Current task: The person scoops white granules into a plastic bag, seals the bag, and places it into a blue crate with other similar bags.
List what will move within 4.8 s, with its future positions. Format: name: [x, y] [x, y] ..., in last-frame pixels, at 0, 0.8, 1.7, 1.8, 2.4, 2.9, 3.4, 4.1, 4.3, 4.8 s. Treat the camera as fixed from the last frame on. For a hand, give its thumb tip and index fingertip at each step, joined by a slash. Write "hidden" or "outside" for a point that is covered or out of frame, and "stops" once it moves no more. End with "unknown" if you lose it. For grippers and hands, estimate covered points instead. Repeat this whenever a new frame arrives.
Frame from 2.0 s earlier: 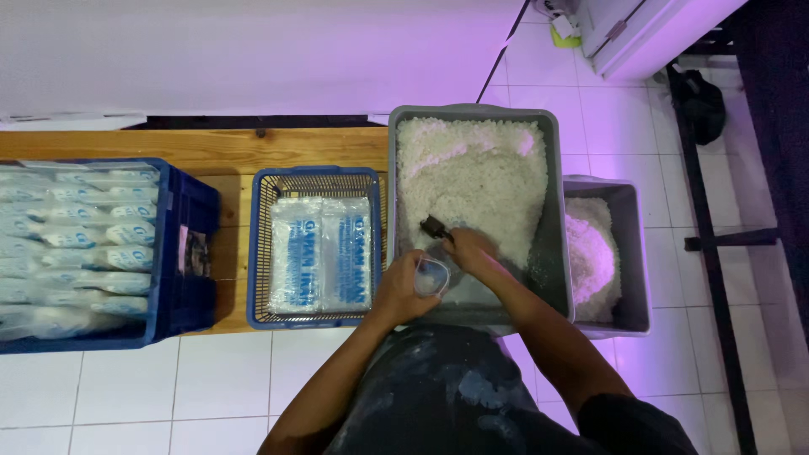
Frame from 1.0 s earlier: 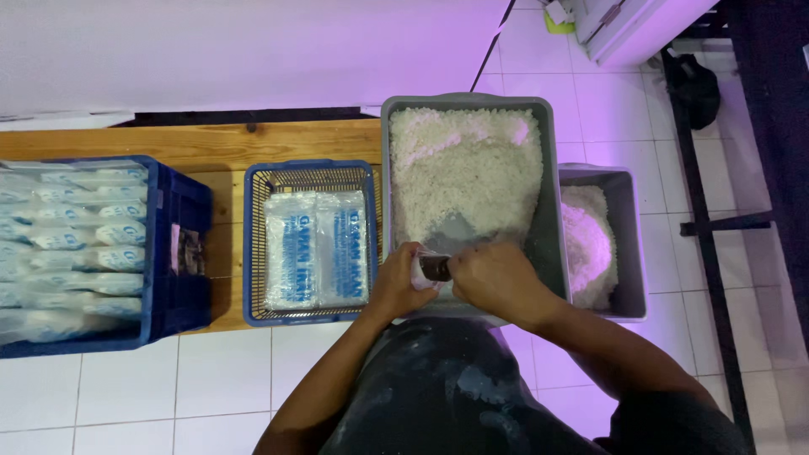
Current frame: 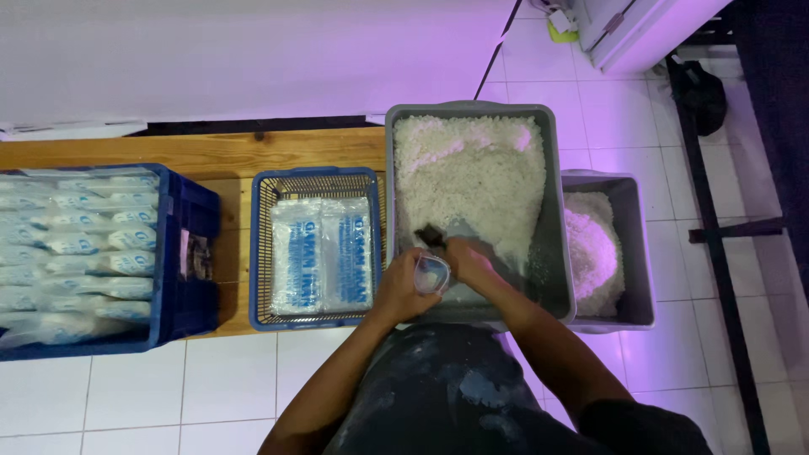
small black scoop: [434, 238] [461, 225] [441, 270] [448, 266] [481, 256] [471, 261] [494, 248] [465, 256] [465, 250] [435, 223]
clear plastic bag with blue lettering: [431, 274] [431, 275] [426, 278] [427, 277] [429, 279] [434, 265] [445, 263] [421, 270] stops
left hand: [443, 293]/[428, 254] [443, 293]/[425, 255] [442, 293]/[426, 258] [442, 293]/[426, 258] [442, 294]/[423, 261] [443, 281]/[432, 245] [466, 289]/[463, 241] [435, 278]/[419, 255] [432, 280]/[414, 260] [429, 281]/[413, 256]
right hand: [431, 257]/[441, 256] [478, 240]/[478, 235] [460, 281]/[479, 280] [469, 287]/[492, 280] [492, 272]/[502, 270] [479, 268]/[480, 242] [443, 297]/[438, 250] [484, 250]/[488, 251] [484, 256]/[489, 253] [447, 236]/[450, 237]

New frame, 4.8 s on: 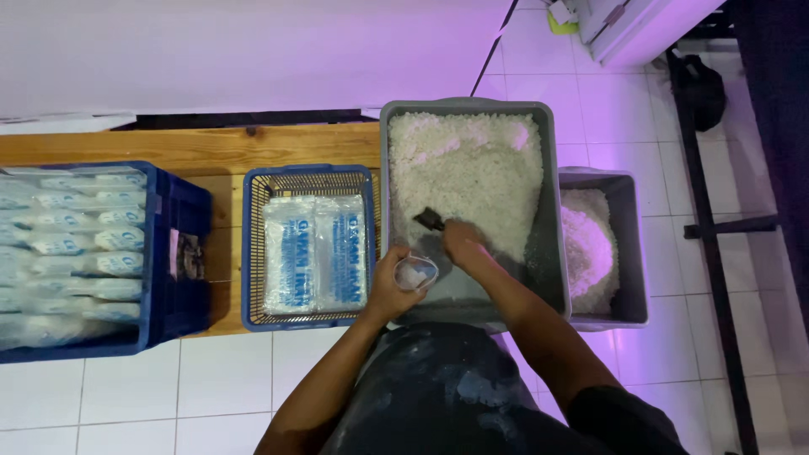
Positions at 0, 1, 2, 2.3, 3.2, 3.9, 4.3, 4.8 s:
small black scoop: [432, 221] [465, 259] [485, 246] [474, 262] hidden hidden [523, 267] [523, 267]
clear plastic bag with blue lettering: [415, 273] [417, 271] [417, 271] [415, 270] [449, 231] [449, 231] [440, 218] [430, 215]
left hand: [426, 282]/[410, 256] [432, 282]/[417, 250] [430, 281]/[413, 250] [430, 278]/[413, 247] [462, 278]/[445, 214] [465, 255]/[452, 218] [456, 242]/[443, 214] [442, 239]/[434, 214]
right hand: [444, 233]/[448, 234] [489, 264]/[499, 251] [500, 257]/[510, 259] [493, 280]/[499, 270] [443, 270]/[449, 248] [451, 283]/[445, 262] [462, 276]/[446, 250] [465, 282]/[444, 258]

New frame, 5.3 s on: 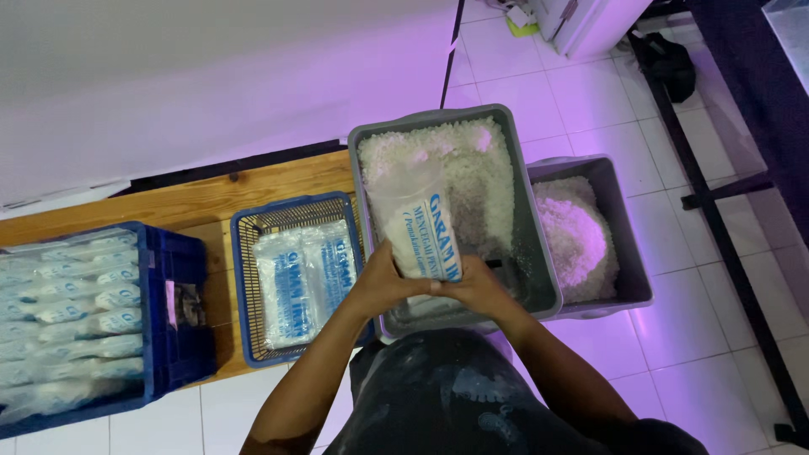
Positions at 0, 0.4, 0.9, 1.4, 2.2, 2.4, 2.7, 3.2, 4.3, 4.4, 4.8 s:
clear plastic bag with blue lettering: [418, 230] [416, 236] [418, 236] [417, 239] [422, 244] [421, 242] [427, 253] [432, 256] [421, 262] [422, 260] [428, 262]
left hand: [442, 285]/[432, 238] [434, 274]/[426, 244] [437, 264]/[431, 241] [434, 255]/[428, 236] [435, 255]/[430, 240] [434, 258]/[426, 238] [432, 264]/[428, 240] [436, 274]/[439, 255] [433, 275]/[435, 259] stops
right hand: [425, 286]/[420, 272] [422, 293]/[418, 279] [421, 284]/[413, 265] [424, 288]/[413, 271] [430, 282]/[421, 264] [429, 289]/[423, 274] [429, 290]/[419, 263] [426, 272]/[420, 243] [417, 268]/[423, 263] [422, 266]/[429, 260] [456, 243]/[463, 237]

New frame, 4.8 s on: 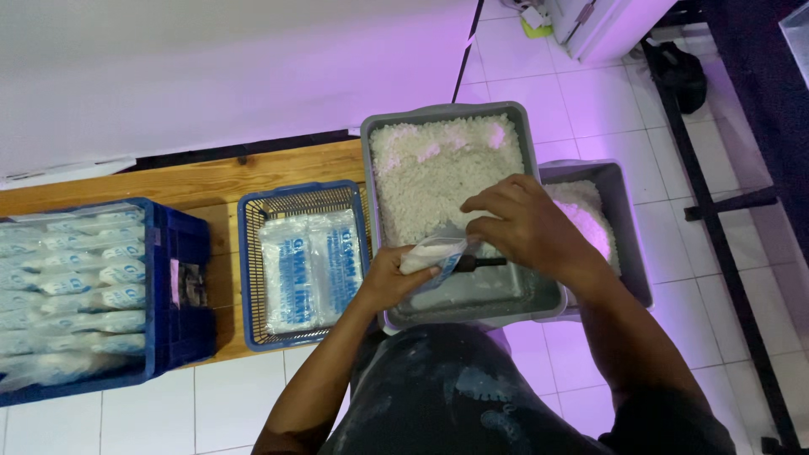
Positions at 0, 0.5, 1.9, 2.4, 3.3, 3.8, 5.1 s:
clear plastic bag with blue lettering: [436, 254] [438, 258] [431, 263] [434, 262] [430, 266] [432, 257] [417, 264]
right hand: [467, 236]/[474, 230] [436, 280]/[435, 223] [446, 243]/[454, 245] [448, 240]/[453, 246] [437, 243]/[444, 250] [439, 239]/[446, 239] [424, 245]/[425, 249]

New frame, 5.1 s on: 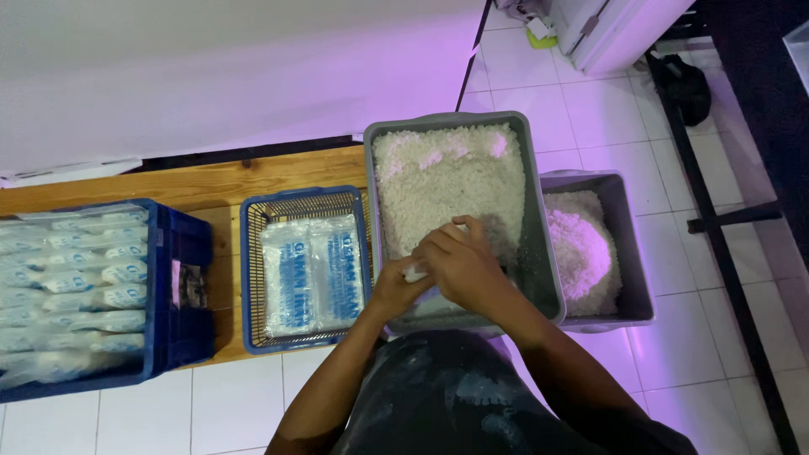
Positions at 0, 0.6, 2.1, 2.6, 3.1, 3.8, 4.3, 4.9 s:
clear plastic bag with blue lettering: [417, 272] [417, 279] [455, 264] [455, 276] [387, 278] [244, 310] [188, 317] [6, 327]
left hand: [437, 276]/[438, 268] [437, 280]/[438, 284] [464, 266]/[455, 243] [462, 267]/[455, 257] [377, 246]/[385, 252] [238, 276]/[253, 280] [191, 296]/[202, 286] [7, 312]/[30, 297]
right hand: [423, 254]/[425, 257] [417, 258]/[420, 264] [456, 289]/[451, 279] [451, 314]/[450, 296] [386, 326]/[384, 305] [222, 370]/[234, 343] [174, 376]/[184, 353] outside

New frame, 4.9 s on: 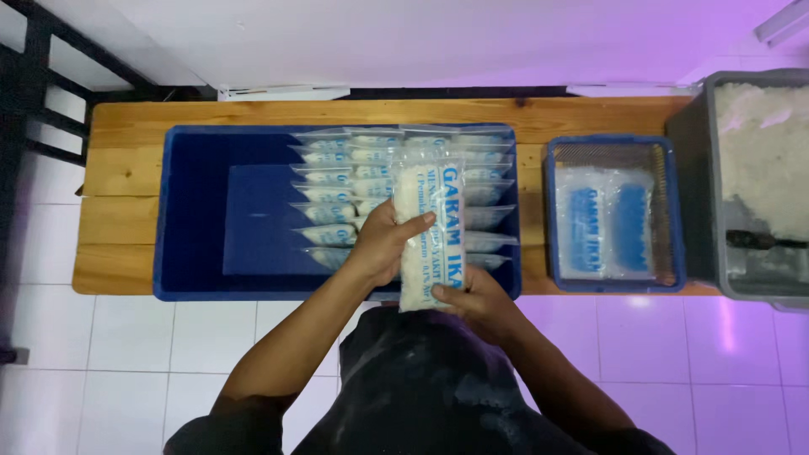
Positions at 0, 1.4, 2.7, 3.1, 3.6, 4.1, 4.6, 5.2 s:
clear plastic bag with blue lettering: [431, 229] [346, 274] [353, 278] [353, 276] [345, 272] stops
left hand: [436, 214]/[432, 204] [349, 283]/[355, 260] [349, 278]/[357, 266] [344, 276]/[353, 270] [335, 272]/[345, 266] [349, 260]/[353, 241] [449, 266]/[451, 238] [559, 279]/[558, 251]
right hand: [427, 286]/[418, 271] [352, 285]/[369, 285] [373, 273]/[377, 275] [368, 269]/[367, 268] [355, 266]/[354, 265] [371, 254]/[378, 237] [443, 256]/[445, 247] [535, 275]/[539, 266]

